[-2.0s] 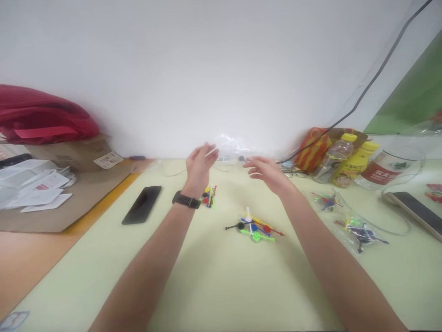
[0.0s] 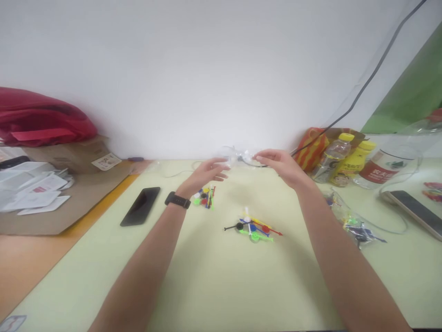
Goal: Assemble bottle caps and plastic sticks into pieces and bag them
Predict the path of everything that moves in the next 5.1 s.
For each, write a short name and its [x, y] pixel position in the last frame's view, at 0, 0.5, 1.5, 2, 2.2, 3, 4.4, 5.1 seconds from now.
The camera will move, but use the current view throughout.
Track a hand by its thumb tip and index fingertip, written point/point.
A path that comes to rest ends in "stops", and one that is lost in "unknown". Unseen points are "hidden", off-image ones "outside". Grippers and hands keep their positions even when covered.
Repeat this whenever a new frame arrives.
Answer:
clear plastic bag: [240, 160] [243, 167] [236, 162] [244, 166] [253, 168] [242, 169] [220, 162] [226, 167]
yellow cap-and-stick piece: [259, 222] [259, 222] [259, 222] [259, 222] [259, 222] [259, 222] [259, 222] [268, 193]
left hand: [226, 166]/[228, 160] [229, 158]/[240, 159] [215, 144]/[228, 146] [222, 146]/[237, 150] [224, 145]/[240, 149] [240, 164]/[241, 148] [219, 179]/[214, 153] [222, 185]/[224, 163]
right hand: [257, 159]/[255, 160] [260, 171]/[243, 167] [270, 152]/[249, 151] [265, 167]/[244, 168] [270, 162]/[238, 164] [252, 174]/[232, 166] [240, 210]/[242, 207] [273, 185]/[265, 183]

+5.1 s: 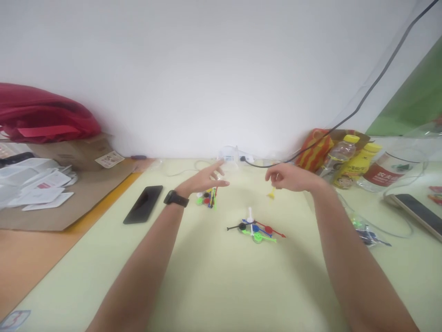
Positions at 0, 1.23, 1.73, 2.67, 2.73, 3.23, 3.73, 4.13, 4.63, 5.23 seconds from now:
clear plastic bag: [229, 167] [236, 181] [228, 181] [229, 183] [229, 183] [230, 185] [234, 184] [236, 184] [240, 187] [240, 188]
yellow cap-and-stick piece: [272, 194] [243, 184] [227, 189] [226, 191] [226, 191] [226, 193] [231, 192] [233, 193] [237, 195] [238, 197]
white cap-and-stick piece: [250, 219] [250, 219] [252, 218] [269, 175] [269, 174] [267, 162] [255, 170] [251, 175] [248, 180] [243, 185]
left hand: [225, 185]/[227, 162] [242, 191]/[249, 172] [235, 180]/[240, 170] [230, 175]/[241, 173] [231, 176]/[241, 174] [232, 178]/[242, 176] [236, 180]/[246, 175] [239, 181]/[250, 176] [241, 181]/[253, 179] [243, 183]/[255, 181]
right hand: [277, 186]/[269, 184] [259, 165]/[260, 167] [259, 218]/[250, 216] [265, 176]/[265, 184] [266, 173]/[265, 181] [271, 158]/[270, 158] [257, 165]/[258, 164] [255, 170]/[255, 169] [252, 173]/[254, 173] [253, 181]/[251, 179]

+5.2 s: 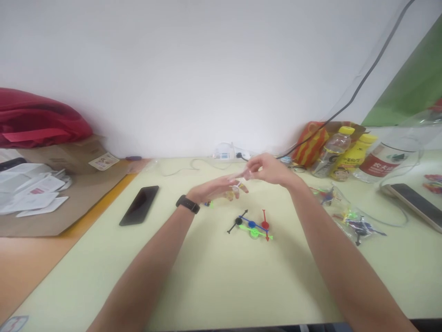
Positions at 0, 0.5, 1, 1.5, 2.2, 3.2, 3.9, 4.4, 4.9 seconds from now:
clear plastic bag: [235, 185] [235, 185] [232, 176] [225, 163] [236, 185] [247, 194] [248, 194] [220, 162] [217, 160]
yellow cap-and-stick piece: [230, 195] [230, 195] [228, 187] [222, 175] hidden hidden hidden [226, 176] [220, 177]
white cap-and-stick piece: [236, 183] [234, 184] [232, 177] [223, 171] [229, 181] [237, 182] [241, 183] [219, 171] [226, 174]
black cap-and-stick piece: [238, 220] [238, 220] [238, 220] [234, 226] [260, 148] [257, 169] [255, 178] [223, 166] hidden
left hand: [237, 181]/[250, 178] [232, 170]/[249, 178] [233, 173]/[237, 180] [227, 168]/[227, 170] [237, 182]/[239, 184] [247, 189]/[252, 183] [251, 189]/[255, 183] [221, 160]/[225, 161] [221, 162]/[221, 162]
right hand: [248, 177]/[246, 176] [256, 180]/[255, 179] [260, 158]/[257, 153] [238, 230]/[235, 228] [268, 141]/[265, 142] [264, 158]/[262, 157] [261, 166]/[255, 166] [264, 150]/[262, 155] [247, 225]/[241, 222]

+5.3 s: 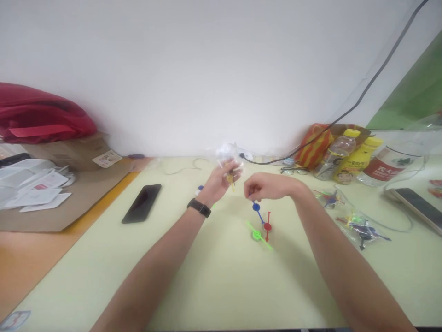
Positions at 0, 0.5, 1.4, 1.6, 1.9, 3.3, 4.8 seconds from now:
clear plastic bag: [229, 162] [244, 185] [251, 189] [251, 191] [246, 187] [246, 193] [249, 193]
yellow cap-and-stick piece: [231, 178] [243, 183] hidden hidden hidden hidden hidden
white cap-and-stick piece: [235, 177] [241, 181] [249, 187] [248, 188] [239, 188] hidden hidden
blue cap-and-stick piece: [256, 207] [265, 149] [262, 184] [259, 192] [253, 185] [247, 193] [250, 194]
red cap-and-stick piece: [267, 227] [267, 227] [267, 227] [267, 227] [267, 227] [261, 162] [259, 185]
left hand: [235, 164]/[235, 163] [255, 188]/[251, 180] [262, 200]/[260, 188] [261, 203]/[259, 188] [256, 197]/[253, 180] [255, 201]/[253, 193] [259, 202]/[258, 194]
right hand: [254, 200]/[251, 203] [274, 141]/[272, 140] [262, 174]/[252, 170] [259, 172]/[252, 171] [268, 158]/[266, 160] [271, 160]/[270, 162] [265, 170]/[259, 170]

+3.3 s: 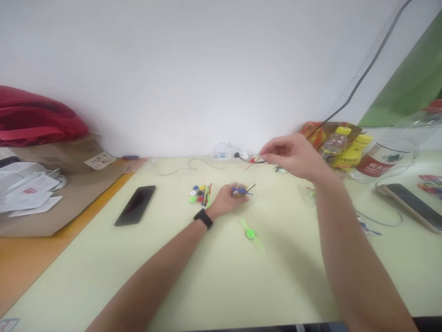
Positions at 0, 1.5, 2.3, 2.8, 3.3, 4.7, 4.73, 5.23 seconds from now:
red cap-and-stick piece: [252, 160] [252, 184] [248, 185] [249, 187] [245, 183] [248, 186] stops
green cap-and-stick piece: [250, 234] [250, 234] [248, 227] [256, 165] [285, 152] [275, 158] [274, 154] [253, 161]
right hand: [263, 158]/[262, 160] [258, 169]/[252, 169] [247, 222]/[241, 226] [265, 157]/[265, 156] [288, 157]/[293, 149] [278, 156]/[277, 159] [279, 152]/[278, 156] [258, 158]/[260, 164]

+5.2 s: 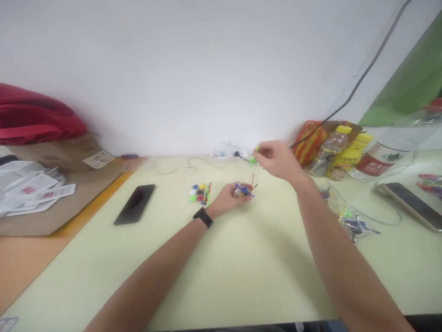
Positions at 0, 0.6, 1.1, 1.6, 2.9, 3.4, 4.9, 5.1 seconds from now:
clear plastic bag: [243, 190] [242, 189] [242, 189] [243, 190] [242, 189] [239, 184] [247, 180] [242, 178]
green cap-and-stick piece: [253, 160] [248, 162] [249, 171] [249, 168] [253, 178] [247, 181] [248, 184] [243, 184]
left hand: [253, 198]/[252, 190] [251, 195]/[250, 188] [250, 195]/[250, 188] [252, 196]/[250, 187] [250, 195]/[248, 188] [250, 192]/[247, 188] [237, 169]/[240, 160] [234, 167]/[236, 156]
right hand: [258, 157]/[259, 163] [253, 158]/[249, 159] [256, 165]/[252, 168] [254, 160]/[250, 163] [256, 170]/[253, 165] [252, 159]/[256, 158] [250, 175]/[250, 177] [249, 172]/[249, 174]

